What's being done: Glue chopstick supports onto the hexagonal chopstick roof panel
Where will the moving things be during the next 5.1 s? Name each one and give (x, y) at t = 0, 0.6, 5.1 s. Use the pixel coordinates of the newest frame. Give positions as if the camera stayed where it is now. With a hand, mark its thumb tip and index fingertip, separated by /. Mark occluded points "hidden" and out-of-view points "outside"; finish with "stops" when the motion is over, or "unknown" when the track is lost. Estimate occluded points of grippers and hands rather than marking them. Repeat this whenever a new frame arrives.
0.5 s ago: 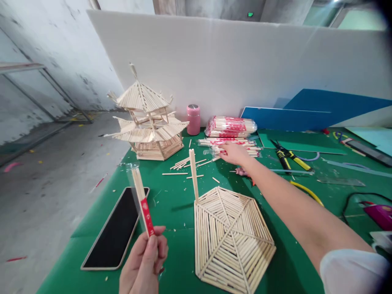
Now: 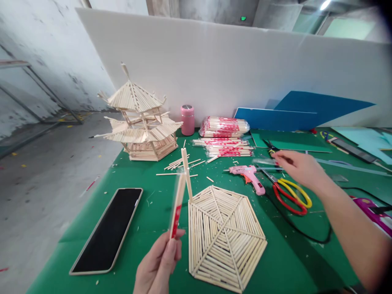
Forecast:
pair of wooden chopsticks: (178, 207) (233, 209) (248, 206)
clear and red chopstick wrapper: (233, 172) (305, 232) hidden
left hand: (177, 241)/(181, 234) (227, 237)/(231, 254) (192, 236)/(197, 236)
right hand: (276, 160)/(273, 159) (246, 224)/(236, 213) (291, 155)/(288, 164)

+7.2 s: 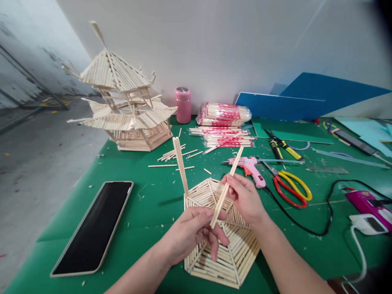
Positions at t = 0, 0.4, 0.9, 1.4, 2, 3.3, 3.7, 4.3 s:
left hand: (215, 211)/(228, 220) (216, 213)/(228, 222) (215, 213)/(227, 223) (216, 212)/(226, 224) (218, 209)/(218, 224) (221, 217)/(229, 222) stops
right hand: (228, 176)/(222, 183) (228, 177)/(222, 181) (229, 176)/(223, 180) (228, 177)/(222, 181) (219, 190)/(215, 200) (233, 166)/(228, 173) stops

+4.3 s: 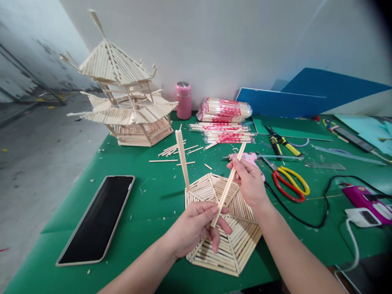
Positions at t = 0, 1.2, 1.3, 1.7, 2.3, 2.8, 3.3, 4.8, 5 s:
pair of wooden chopsticks: (229, 185) (229, 184) (228, 184) (224, 183) (214, 171) (214, 170) (230, 179) (227, 175) (227, 175)
pair of wooden chopsticks: (214, 144) (214, 144) (214, 144) (214, 144) (213, 142) (275, 99) (238, 169) hidden (256, 192)
clear and red chopstick wrapper: hidden hidden hidden hidden hidden (263, 114) (238, 172) (233, 181) (223, 196)
left hand: (220, 208)/(230, 215) (219, 208)/(229, 215) (219, 208)/(228, 215) (219, 204)/(226, 209) (210, 196)/(215, 203) (211, 195)/(215, 203) (221, 208)/(227, 217) (216, 203)/(222, 215) (216, 207)/(223, 216)
right hand: (234, 160)/(228, 166) (234, 161)/(228, 168) (234, 161)/(228, 169) (226, 166)/(222, 174) (214, 143)/(211, 143) (278, 89)/(271, 90) (242, 157)/(239, 159) unknown

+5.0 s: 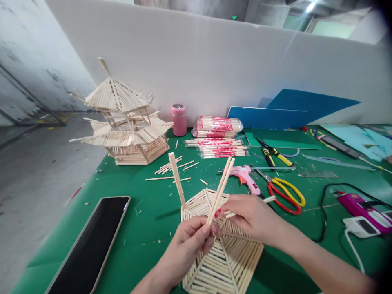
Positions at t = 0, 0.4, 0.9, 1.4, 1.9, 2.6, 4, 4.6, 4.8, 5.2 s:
pair of wooden chopsticks: (220, 191) (219, 191) (206, 191) (212, 195) (211, 193) (209, 191) (209, 196) stops
pair of wooden chopsticks: (250, 207) (259, 176) (274, 157) (218, 207) (216, 194) (216, 198) (216, 201) (216, 198) stops
clear and red chopstick wrapper: (218, 213) (214, 167) hidden hidden hidden hidden hidden hidden hidden hidden
left hand: (211, 225)/(218, 235) (211, 226)/(220, 233) (207, 216)/(214, 226) (212, 220)/(216, 231) (209, 220)/(210, 233) (209, 219)/(211, 231) (210, 220)/(212, 227) (213, 220)/(215, 230) (214, 222)/(217, 230) (211, 222)/(214, 229)
right hand: (228, 214)/(218, 214) (225, 188)/(218, 191) (276, 116)/(257, 123) (222, 169)/(214, 167) (221, 168)/(214, 160) (215, 185)/(212, 193) (214, 184)/(213, 192) (213, 184)/(215, 192) (214, 183)/(216, 192) (215, 185)/(213, 190)

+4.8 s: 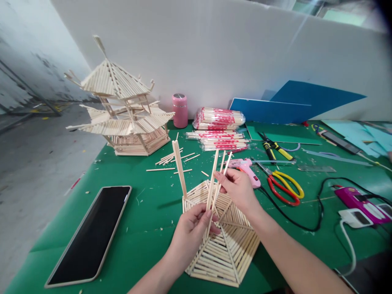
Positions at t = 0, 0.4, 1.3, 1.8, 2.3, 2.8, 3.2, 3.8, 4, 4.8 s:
pair of wooden chopsticks: (211, 185) (213, 185) (224, 187) (214, 181) (218, 180) (214, 187) (215, 182) (216, 182) (217, 183) (223, 190)
pair of wooden chopsticks: (218, 188) (219, 187) (232, 183) (219, 182) (226, 183) (222, 186) (222, 183) (221, 184) (221, 184) (225, 191)
left hand: (216, 211)/(219, 219) (213, 212)/(215, 218) (219, 220)/(224, 232) (216, 209)/(220, 219) (222, 199)/(227, 202) (217, 201)/(226, 205) (219, 202)/(223, 204) (221, 203)/(224, 205) (222, 203)/(225, 207) (223, 209)/(228, 213)
right hand: (216, 173)/(218, 183) (218, 175)/(215, 180) (194, 165)/(185, 161) (217, 194)/(214, 199) (225, 184)/(224, 191) (220, 190)/(220, 197) (219, 190)/(219, 197) (219, 193)/(222, 201) (218, 194)/(222, 201) (224, 190)/(213, 188)

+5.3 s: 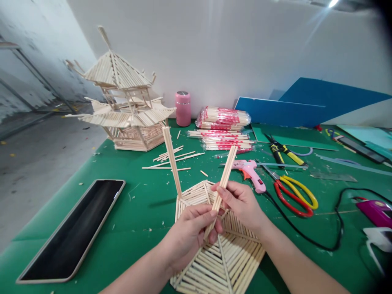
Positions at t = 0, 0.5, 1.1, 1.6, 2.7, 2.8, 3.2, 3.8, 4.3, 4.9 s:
pair of wooden chopsticks: (221, 189) (219, 188) (225, 190) (229, 188) (231, 201) (231, 202) (231, 202) (237, 194) (237, 189) (235, 183)
pair of wooden chopsticks: (224, 190) (225, 191) (228, 191) (232, 189) (233, 201) (233, 202) (233, 202) (239, 194) (239, 190) (238, 184)
left hand: (218, 210)/(223, 220) (219, 212)/(223, 220) (219, 214)/(225, 223) (218, 211)/(226, 220) (237, 257)/(245, 232) (239, 262)/(246, 239) (239, 262)/(244, 244) (236, 254)/(235, 216) (233, 224)/(238, 252) (229, 226)/(226, 248)
right hand: (218, 189)/(211, 193) (221, 191)/(210, 182) (220, 189)/(219, 196) (226, 181)/(225, 187) (227, 181)/(229, 189) (227, 183)/(229, 191) (227, 183)/(229, 192) (233, 179)/(234, 191) (233, 183)/(232, 195) (229, 186)/(227, 194)

